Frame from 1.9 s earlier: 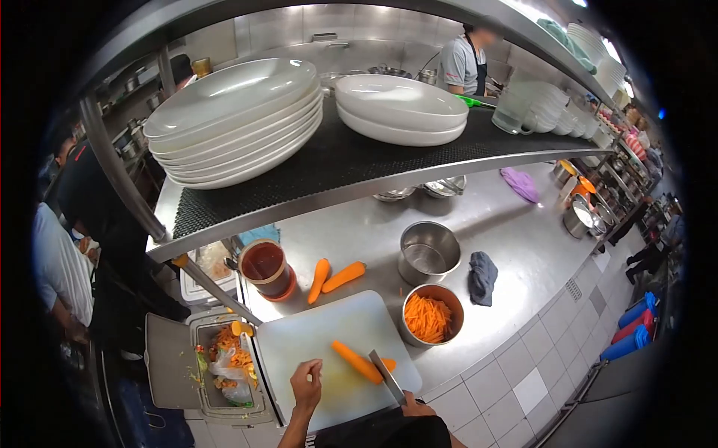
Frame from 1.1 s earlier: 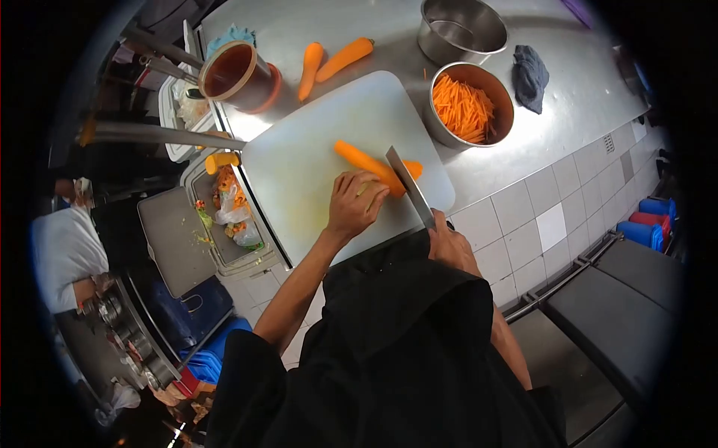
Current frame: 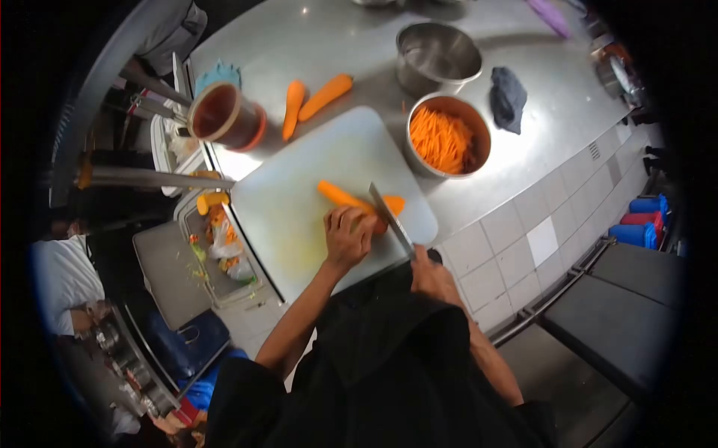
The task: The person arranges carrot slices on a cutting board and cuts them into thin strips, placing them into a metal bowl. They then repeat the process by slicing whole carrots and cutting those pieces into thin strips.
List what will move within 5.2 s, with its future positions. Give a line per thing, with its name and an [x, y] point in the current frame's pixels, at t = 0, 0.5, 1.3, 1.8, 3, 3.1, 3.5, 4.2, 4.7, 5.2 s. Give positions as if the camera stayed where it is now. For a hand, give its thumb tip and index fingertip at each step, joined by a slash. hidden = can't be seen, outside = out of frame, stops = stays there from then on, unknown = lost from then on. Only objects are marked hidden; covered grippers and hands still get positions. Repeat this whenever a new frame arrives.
kitchen knife: [393, 221] [393, 238] [388, 226] [391, 227] [395, 238] [395, 238] [398, 236] [386, 226] [382, 223] [381, 221]
right hand: [414, 271]/[416, 249] [426, 299]/[421, 267] [415, 274]/[415, 259] [411, 273]/[410, 249] [423, 300]/[422, 273] [423, 297]/[424, 273] [424, 291]/[427, 272] [411, 276]/[409, 259] [398, 255]/[394, 221] [403, 266]/[400, 239]

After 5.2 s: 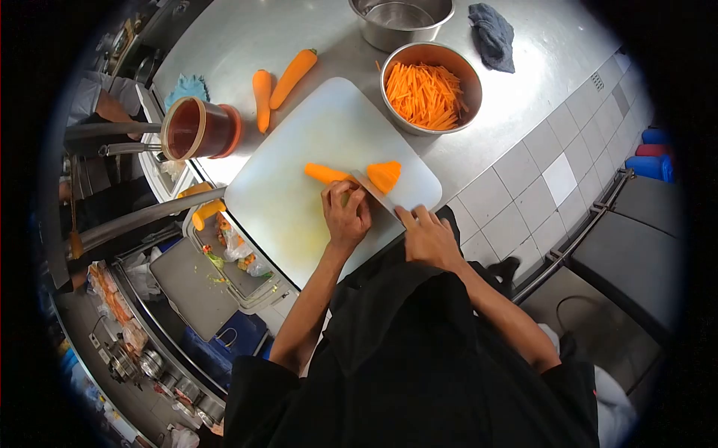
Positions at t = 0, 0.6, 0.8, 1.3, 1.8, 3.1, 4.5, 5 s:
kitchen knife: [377, 194] [391, 213] [391, 211] [377, 193] [390, 214] [371, 194] [372, 196] [376, 208]
right hand: [411, 237]/[401, 209] [438, 278]/[425, 242] [434, 272]/[427, 243] [413, 239]/[410, 224] [440, 280]/[426, 248] [406, 244]/[400, 216] [408, 245]/[405, 232] [407, 261]/[409, 245]

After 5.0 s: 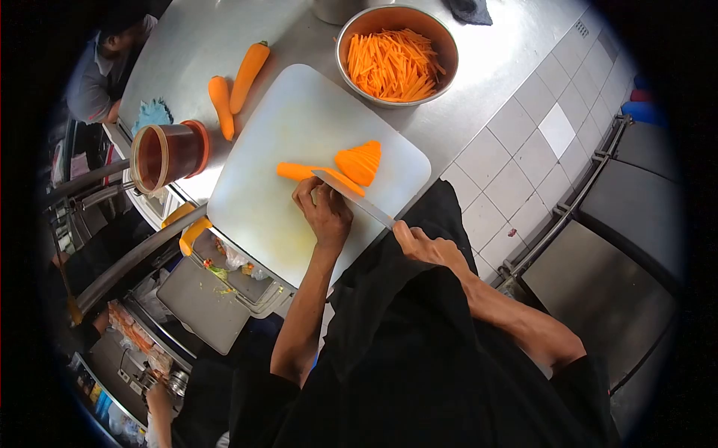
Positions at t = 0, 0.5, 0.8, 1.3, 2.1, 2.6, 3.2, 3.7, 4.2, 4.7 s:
kitchen knife: [358, 199] [341, 186] [342, 185] [351, 203] [346, 187] [355, 194] [334, 185] [339, 181] [355, 204] [339, 192]
peeled carrot: [304, 171] [300, 173] [299, 173] [299, 173] [299, 172] [295, 174] [298, 179] [307, 190] [301, 185] [295, 185]
left hand: [334, 190]/[328, 177] [331, 190]/[328, 184] [328, 189]/[326, 182] [327, 190]/[325, 180] [325, 189]/[324, 181] [327, 188]/[325, 180] [320, 188]/[309, 178] [328, 194]/[319, 189] [326, 196]/[323, 188] [323, 201]/[320, 191]
right hand: [402, 252]/[401, 234] [375, 222]/[369, 201] [378, 229]/[366, 193] [397, 262]/[395, 235] [387, 230]/[385, 216] [397, 244]/[398, 228] [381, 230]/[366, 203] [383, 223]/[379, 205] [401, 255]/[402, 235] [388, 235]/[383, 220]

